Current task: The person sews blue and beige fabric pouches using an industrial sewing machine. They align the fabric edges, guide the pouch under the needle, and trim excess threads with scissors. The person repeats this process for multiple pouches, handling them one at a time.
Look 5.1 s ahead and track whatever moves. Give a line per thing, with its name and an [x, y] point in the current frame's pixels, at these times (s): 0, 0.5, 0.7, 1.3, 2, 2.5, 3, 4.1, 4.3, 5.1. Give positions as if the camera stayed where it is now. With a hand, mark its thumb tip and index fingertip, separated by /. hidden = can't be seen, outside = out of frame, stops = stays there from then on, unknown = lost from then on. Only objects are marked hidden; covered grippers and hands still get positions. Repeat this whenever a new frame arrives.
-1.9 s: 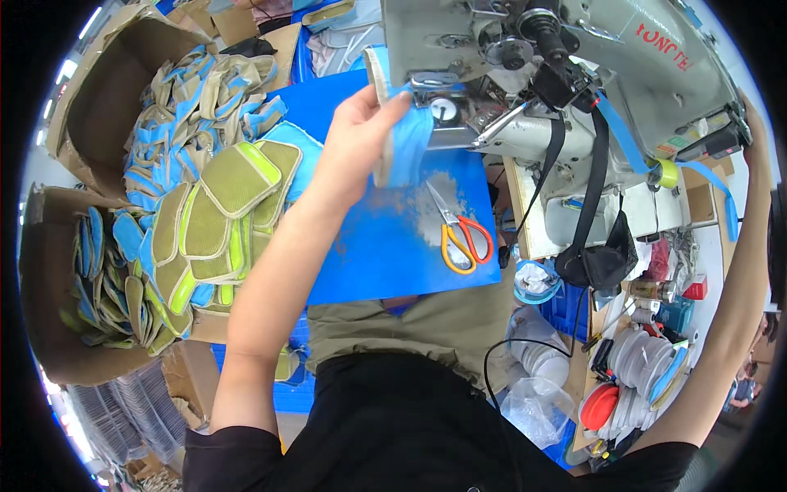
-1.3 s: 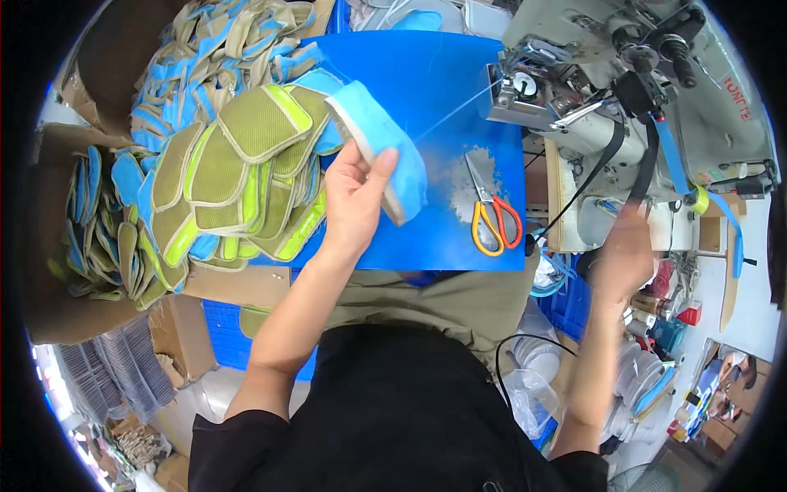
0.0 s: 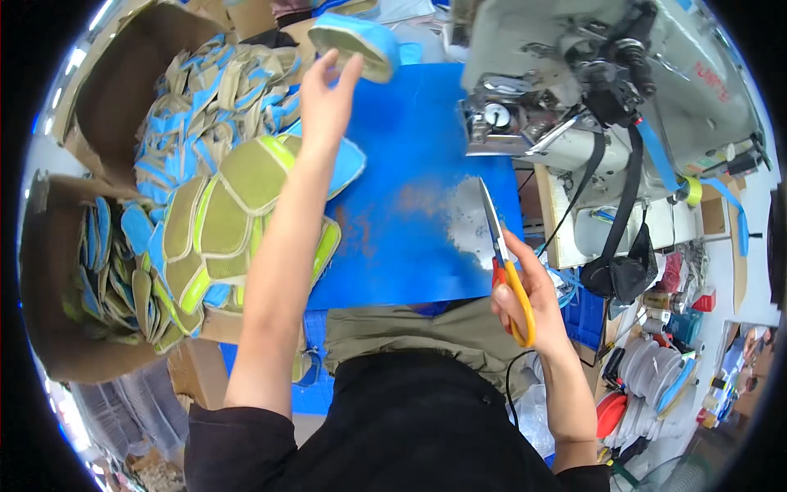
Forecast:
blue and olive fabric pouch: [354, 44] [357, 27] stops
red and yellow handled scissors: [503, 258] [544, 249] [527, 287] [500, 307] [563, 236] [571, 211] [565, 208] [506, 209] [487, 206] [499, 249]
metal binding guide attachment: [553, 133] [553, 133] [556, 134] [523, 125] [515, 120] stops
left hand: [364, 66]/[353, 58] [524, 171]/[441, 82] [550, 157]/[450, 75] [533, 145]/[451, 87] [478, 135]/[458, 99] [409, 117]/[403, 113] [483, 138]/[470, 121] [477, 130]/[468, 123] [476, 129]/[465, 123] [457, 169]/[445, 152]
right hand: [490, 291]/[502, 236] [542, 272]/[534, 232] [518, 302]/[518, 272] [494, 315]/[491, 292] [574, 250]/[544, 203] [598, 214]/[552, 183] [592, 211]/[544, 183] [526, 212]/[500, 177] [496, 214]/[490, 177] [494, 267]/[495, 231]

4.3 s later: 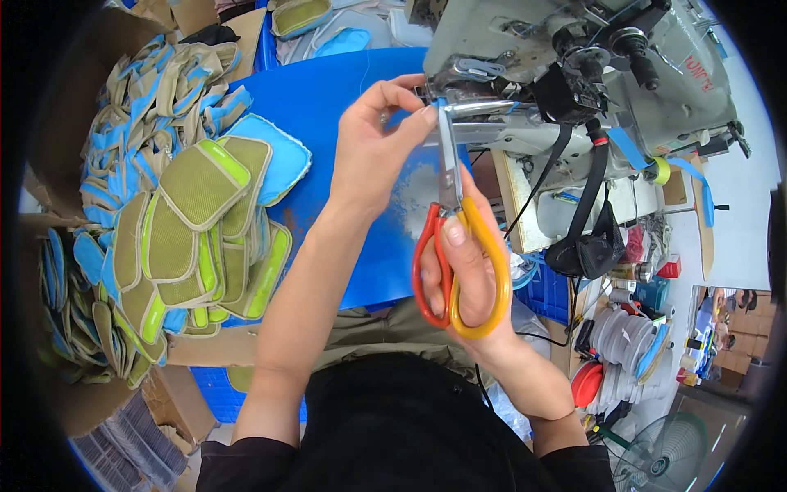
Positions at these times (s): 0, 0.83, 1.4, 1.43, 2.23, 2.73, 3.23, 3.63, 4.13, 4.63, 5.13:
red and yellow handled scissors: [453, 203] [463, 247] [414, 240] stops
blue and beige zippered fabric loop: hidden hidden hidden hidden [124, 170] [302, 236] [407, 218] [332, 254] [316, 261] [350, 276] [350, 248]
left hand: [434, 116]/[421, 111] [412, 161]/[399, 143] [168, 104]/[161, 105] [163, 100]/[154, 102] [71, 167]/[103, 120] [176, 213]/[217, 137] [279, 180]/[265, 189] [275, 152]/[270, 156] [237, 167]/[287, 138] [264, 138]/[307, 137] [240, 139]/[285, 124]
right hand: [465, 214]/[451, 169] [462, 266]/[457, 224] [451, 317]/[447, 310] [453, 327]/[450, 321] [378, 204]/[378, 160] [394, 234]/[395, 218] [506, 251]/[533, 209] [390, 385]/[392, 286] [391, 353]/[399, 351] [416, 387]/[429, 370] [431, 326]/[443, 320]

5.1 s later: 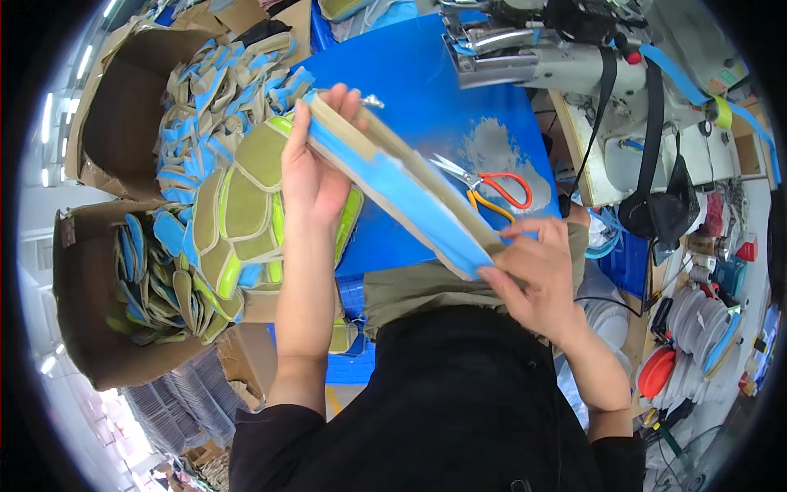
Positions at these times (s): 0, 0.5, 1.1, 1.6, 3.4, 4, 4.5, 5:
blue and beige zippered fabric loop: [400, 191] [416, 210] [409, 215] [394, 201] [388, 198] [385, 202] [385, 213] [375, 255]
olive mesh panel with lime stripe: [262, 153] [262, 153] [262, 153] [262, 153] [262, 153] [262, 153] [262, 153] [285, 148]
left hand: [292, 107]/[332, 90] [399, 177]/[422, 162] [375, 178]/[389, 152] [411, 190]/[361, 131] [405, 191]/[369, 144] [412, 197]/[376, 146] [388, 201]/[385, 178] [262, 163]/[234, 156]
right hand: [485, 273]/[498, 267] [437, 240]/[448, 238] [438, 230]/[442, 230] [436, 221]/[442, 219] unknown

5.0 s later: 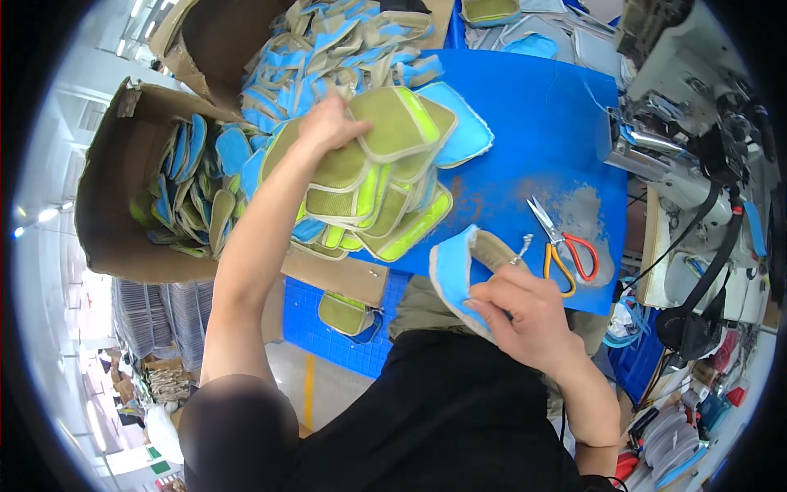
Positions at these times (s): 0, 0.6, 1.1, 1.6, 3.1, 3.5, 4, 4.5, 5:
blue and beige zippered fabric loop: [467, 273] [509, 262] [526, 262] [524, 260] [535, 266] [534, 259] [539, 249] [567, 176] [570, 157]
olive mesh panel with lime stripe: [392, 123] [512, 224] [540, 187] [546, 208] [542, 237] [544, 232] [572, 270] [586, 252] [571, 221]
left hand: [366, 127]/[338, 107] [508, 227]/[509, 210] [526, 219]/[537, 225] [522, 241]/[511, 224] [521, 233]/[507, 228] [521, 227]/[507, 222] [550, 203]/[536, 182] [584, 121]/[592, 103] [580, 56]/[599, 46]
right hand: [476, 305]/[478, 298] [536, 259]/[539, 250] [558, 262]/[563, 251] [565, 268]/[568, 261] [573, 273]/[587, 277] [571, 268]/[590, 274] [572, 266]/[560, 248] [609, 187]/[591, 174] [626, 161]/[613, 157]

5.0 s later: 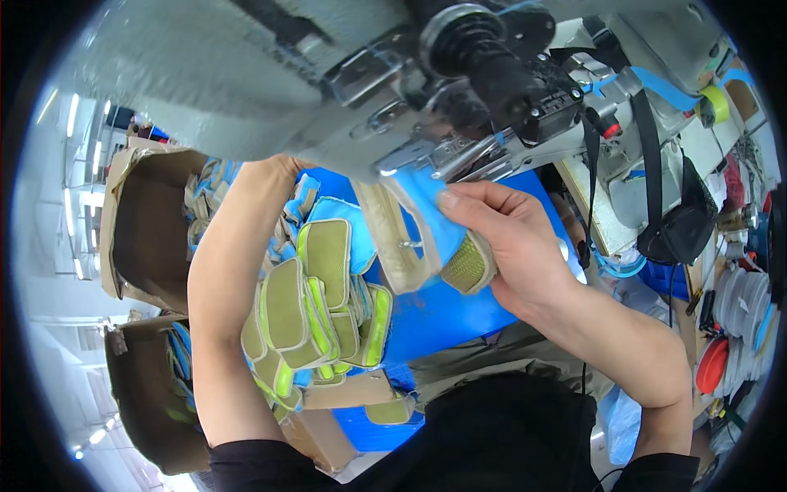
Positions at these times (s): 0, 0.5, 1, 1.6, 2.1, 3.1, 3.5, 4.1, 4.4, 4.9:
blue and beige zippered fabric loop: [412, 228] [408, 224] [422, 257] [434, 256] [423, 246] [429, 247] [425, 230] [416, 244] [427, 235] [432, 230]
olive mesh panel with lime stripe: [467, 262] [459, 255] [461, 224] [451, 220] [442, 217] [461, 232] [454, 227] [443, 219] hidden hidden
left hand: [367, 117]/[381, 82] [343, 101]/[361, 87] [444, 297]/[465, 291] [482, 346]/[490, 324] [386, 214]/[415, 204] [441, 253]/[432, 236] [455, 264]/[455, 243] [440, 248]/[428, 228] [452, 255]/[448, 238] [440, 244]/[445, 222]
right hand: [450, 199]/[443, 198] [436, 197]/[433, 199] [461, 234]/[448, 212] [465, 241]/[452, 225] [457, 263]/[461, 242] [461, 252]/[460, 234] [465, 262]/[461, 240] [445, 242]/[447, 211] [446, 237]/[448, 211] [440, 222]/[446, 201]

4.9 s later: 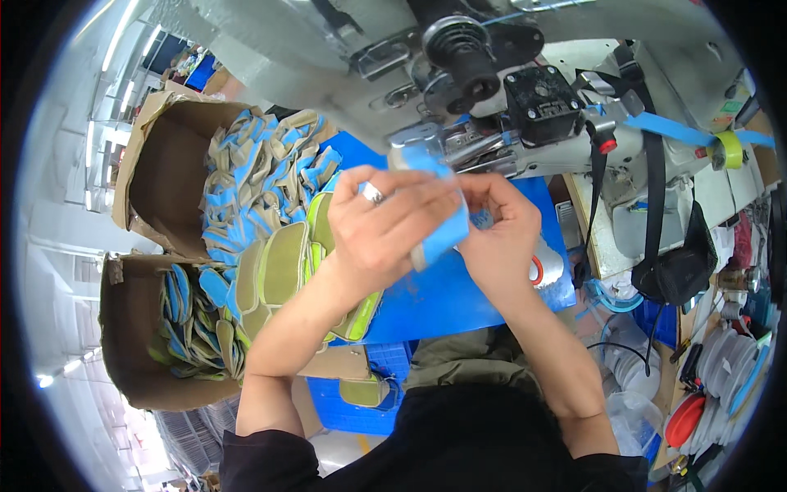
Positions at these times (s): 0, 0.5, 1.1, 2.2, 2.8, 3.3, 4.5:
blue and beige zippered fabric loop: [437, 209] [425, 210] [426, 203] [432, 228] [425, 244] [434, 224] [438, 232]
left hand: [440, 223]/[449, 202] [427, 209]/[428, 194] [435, 229]/[443, 206] [426, 232]/[447, 212] [436, 241]/[446, 208] [432, 229]/[444, 208] [439, 216]/[448, 191]
right hand: [446, 205]/[455, 187] [435, 203]/[454, 188] [439, 206]/[451, 190] [453, 243]/[449, 214] [455, 247]/[459, 221] [452, 219]/[452, 190] [466, 214]/[455, 197]

